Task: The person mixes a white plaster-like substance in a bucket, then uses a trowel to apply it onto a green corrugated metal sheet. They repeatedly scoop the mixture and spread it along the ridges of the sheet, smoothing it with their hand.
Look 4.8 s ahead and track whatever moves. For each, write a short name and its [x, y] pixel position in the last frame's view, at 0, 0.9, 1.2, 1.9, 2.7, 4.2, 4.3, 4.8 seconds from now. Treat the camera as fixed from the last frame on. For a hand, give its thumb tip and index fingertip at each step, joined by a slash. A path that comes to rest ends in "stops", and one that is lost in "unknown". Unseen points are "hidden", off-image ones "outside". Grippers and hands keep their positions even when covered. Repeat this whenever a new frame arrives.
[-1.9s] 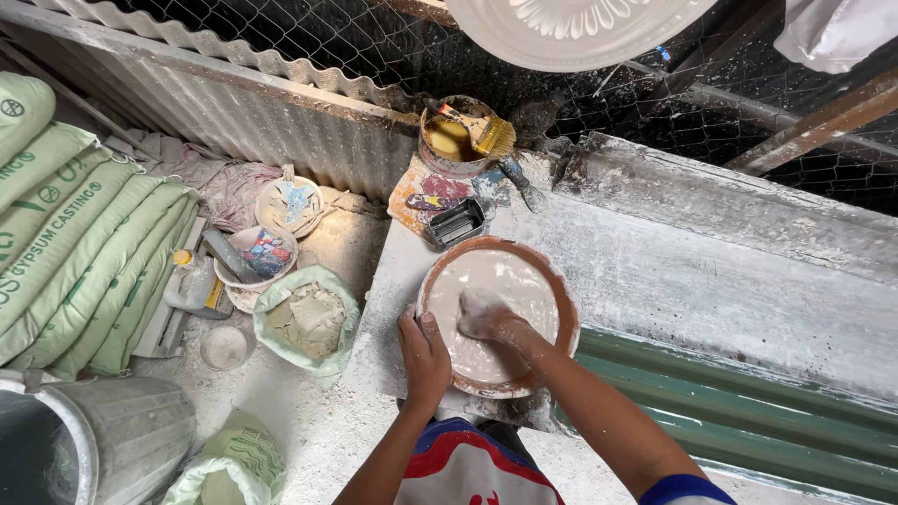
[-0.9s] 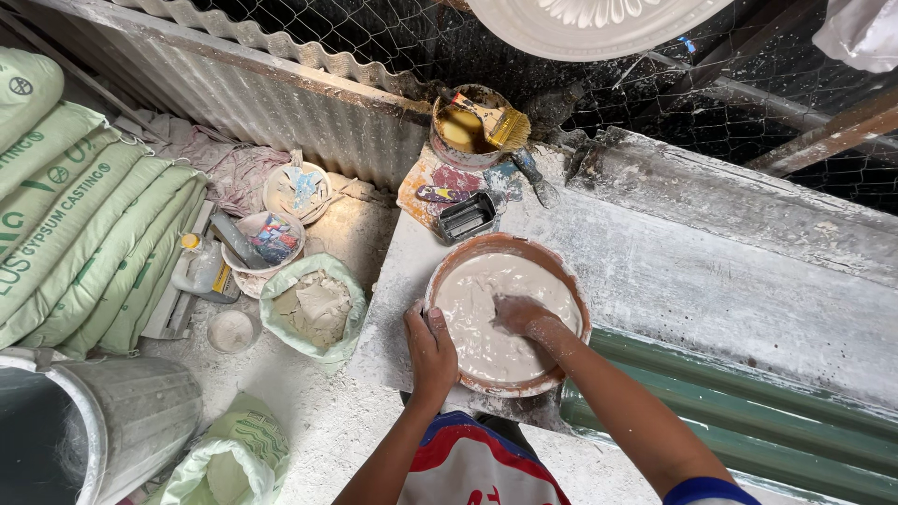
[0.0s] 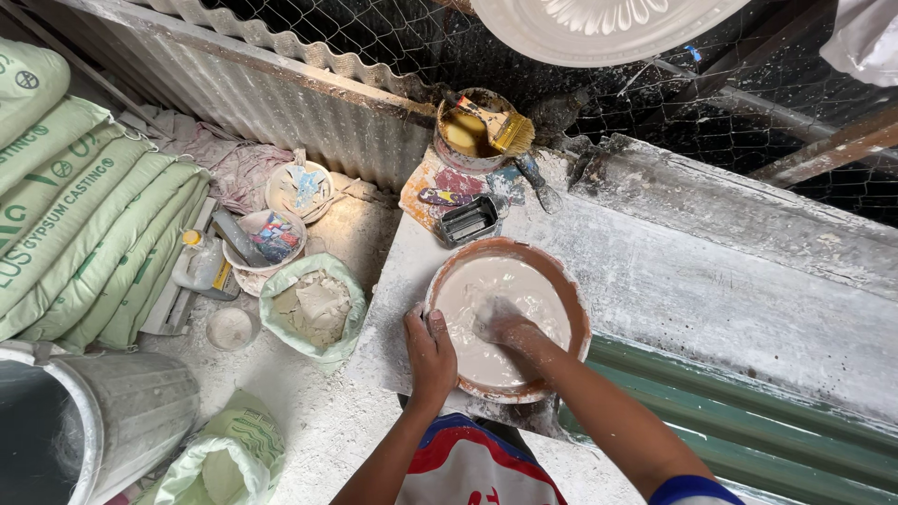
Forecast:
right hand: [476, 324]/[486, 316] [469, 325]/[475, 323] [473, 345]/[480, 341] [472, 340]/[476, 336] [490, 328]/[488, 312] [461, 324]/[460, 313] [467, 337]/[466, 338] [457, 312]/[448, 292]

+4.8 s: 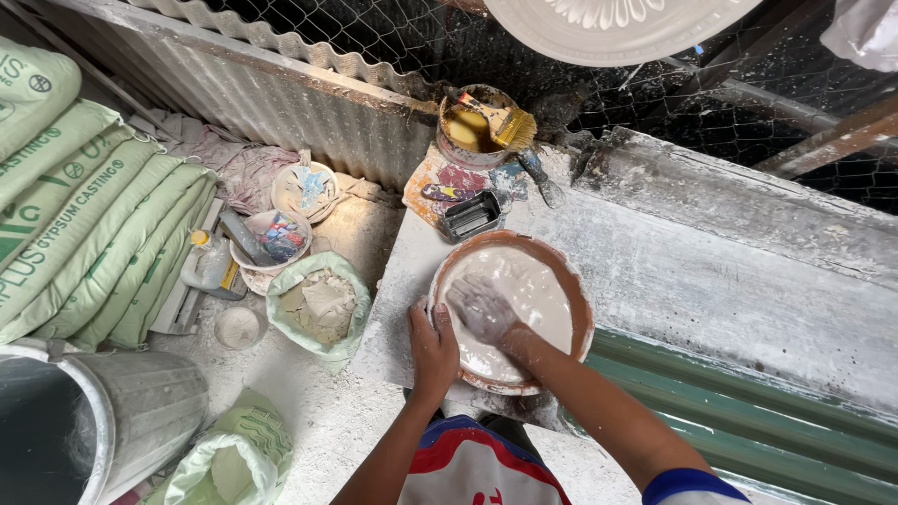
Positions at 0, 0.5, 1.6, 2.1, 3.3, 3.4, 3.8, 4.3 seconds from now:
small black rectangular scoop: [471, 215] [471, 215] [471, 215] [477, 213] [358, 321] [355, 318] [357, 315] [368, 307]
left hand: [443, 308]/[431, 299] [444, 306]/[432, 298] [445, 310]/[433, 302] [460, 213]/[458, 205] [334, 328]/[327, 315] [331, 325]/[325, 312] [334, 325]/[326, 314] [344, 318]/[340, 306]
right hand: [459, 311]/[450, 291] [487, 336]/[488, 326] [461, 343]/[460, 328] [490, 339]/[501, 338] [476, 349]/[480, 347] [476, 347]/[477, 343] [473, 316]/[465, 293] [483, 362]/[484, 350]

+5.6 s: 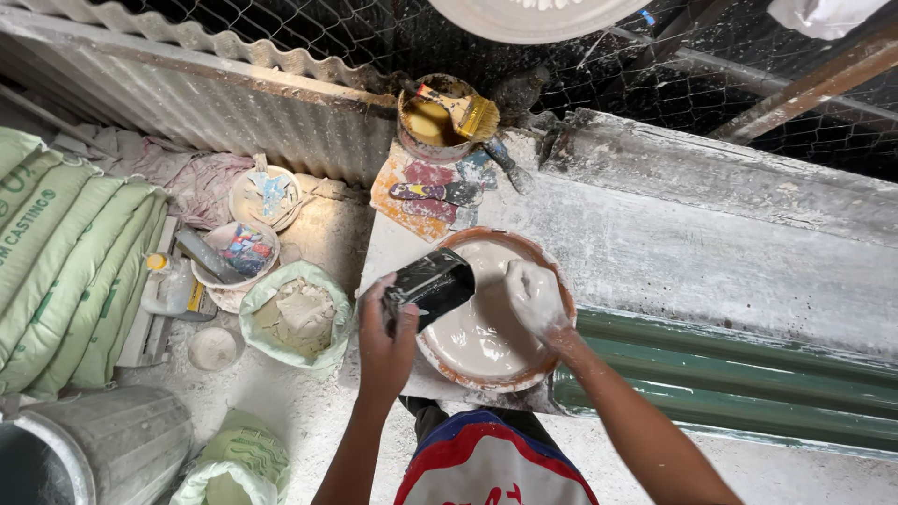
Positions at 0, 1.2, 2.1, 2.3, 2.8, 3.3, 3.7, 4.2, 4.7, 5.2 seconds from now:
small black rectangular scoop: [429, 288] [428, 284] [474, 275] [521, 270] [637, 309] [558, 310] [545, 311] [572, 305] [642, 304] [715, 315]
left hand: [411, 304]/[393, 273] [429, 293]/[419, 284] [443, 290]/[440, 268] [481, 286]/[476, 265] [607, 314]/[586, 295] [534, 318]/[521, 301] [520, 323]/[502, 302] [549, 315]/[532, 295] [617, 304]/[608, 286] [692, 311]/[683, 292]
right hand: [508, 271]/[511, 282] [710, 347]/[700, 336] [719, 361]/[709, 354] [727, 366]/[718, 358] [757, 394]/[749, 385] [770, 405]/[760, 396] [763, 401]/[754, 391] [767, 411]/[759, 402] [792, 432]/[781, 423] [853, 469]/[839, 456]

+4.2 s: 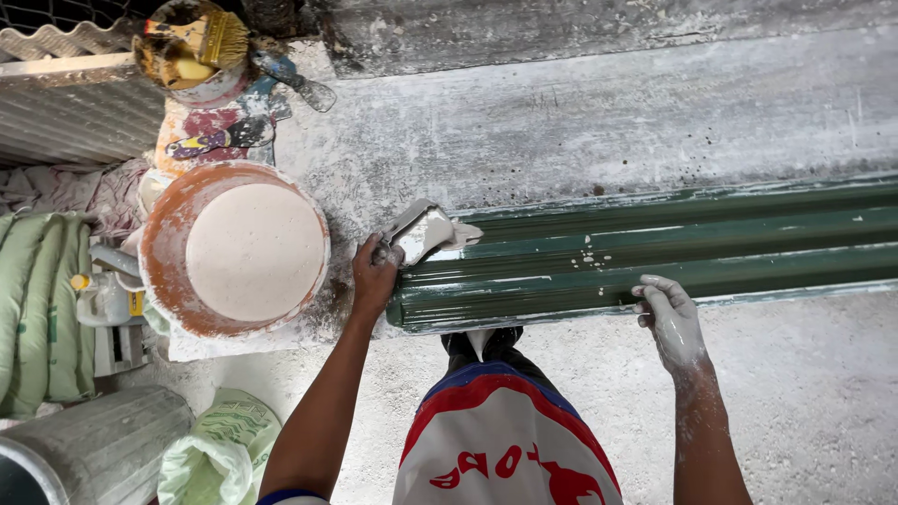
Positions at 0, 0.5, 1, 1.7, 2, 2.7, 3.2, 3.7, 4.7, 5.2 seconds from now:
small black rectangular scoop: [420, 233] [495, 210] [582, 196] [777, 165] [880, 118] outside outside outside outside outside
left hand: [400, 250]/[384, 234] [473, 216]/[463, 198] [563, 198]/[553, 179] [762, 160]/[765, 139] [861, 118]/[867, 96] outside outside outside outside outside
right hand: [649, 291]/[643, 281] [678, 307]/[671, 298] [765, 328]/[754, 317] outside outside outside outside outside outside outside

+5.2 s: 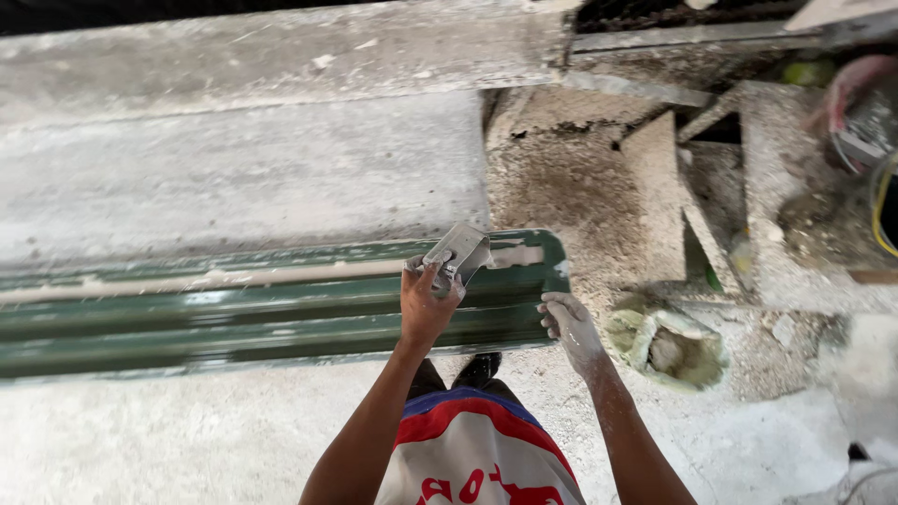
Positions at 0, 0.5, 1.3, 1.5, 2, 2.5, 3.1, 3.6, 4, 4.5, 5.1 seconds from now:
small black rectangular scoop: [460, 252] [335, 284] [42, 351] outside outside outside outside outside outside outside outside
left hand: [456, 283]/[446, 256] [344, 310]/[321, 290] [88, 368]/[41, 355] [16, 378]/outside outside outside outside outside outside outside outside
right hand: [552, 306]/[544, 300] [503, 312]/[495, 307] [267, 328]/[264, 324] [206, 320]/[204, 319] outside outside outside outside outside outside outside

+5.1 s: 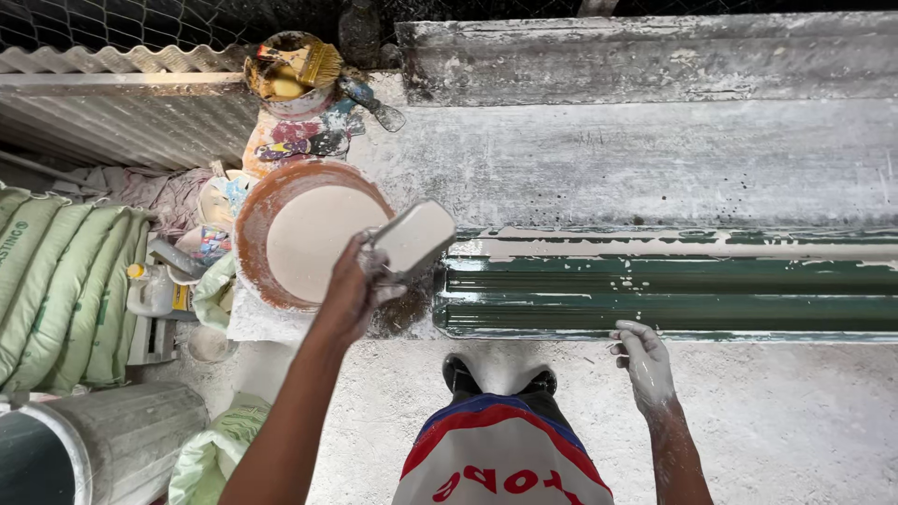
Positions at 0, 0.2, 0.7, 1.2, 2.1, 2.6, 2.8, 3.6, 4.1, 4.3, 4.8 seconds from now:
small black rectangular scoop: [413, 240] [456, 258] [479, 265] [483, 280] [498, 291] [438, 288] [439, 289] [448, 284] [514, 267] [560, 265] [677, 258]
left hand: [382, 252]/[384, 232] [424, 267]/[424, 251] [454, 276]/[452, 260] [457, 285]/[453, 269] [475, 303]/[473, 283] [418, 303]/[396, 286] [418, 303]/[398, 285] [430, 301]/[407, 281] [496, 282]/[479, 259] [543, 279]/[528, 255] [661, 275]/[644, 249]
right hand: [625, 334]/[618, 327] [626, 336]/[620, 329] [611, 340]/[605, 332] [605, 338]/[599, 329] [610, 347]/[602, 339] [602, 337]/[594, 330] [604, 341]/[597, 333] [615, 351]/[607, 345] [656, 357]/[648, 349] [696, 361]/[685, 351] [829, 355]/[813, 345]

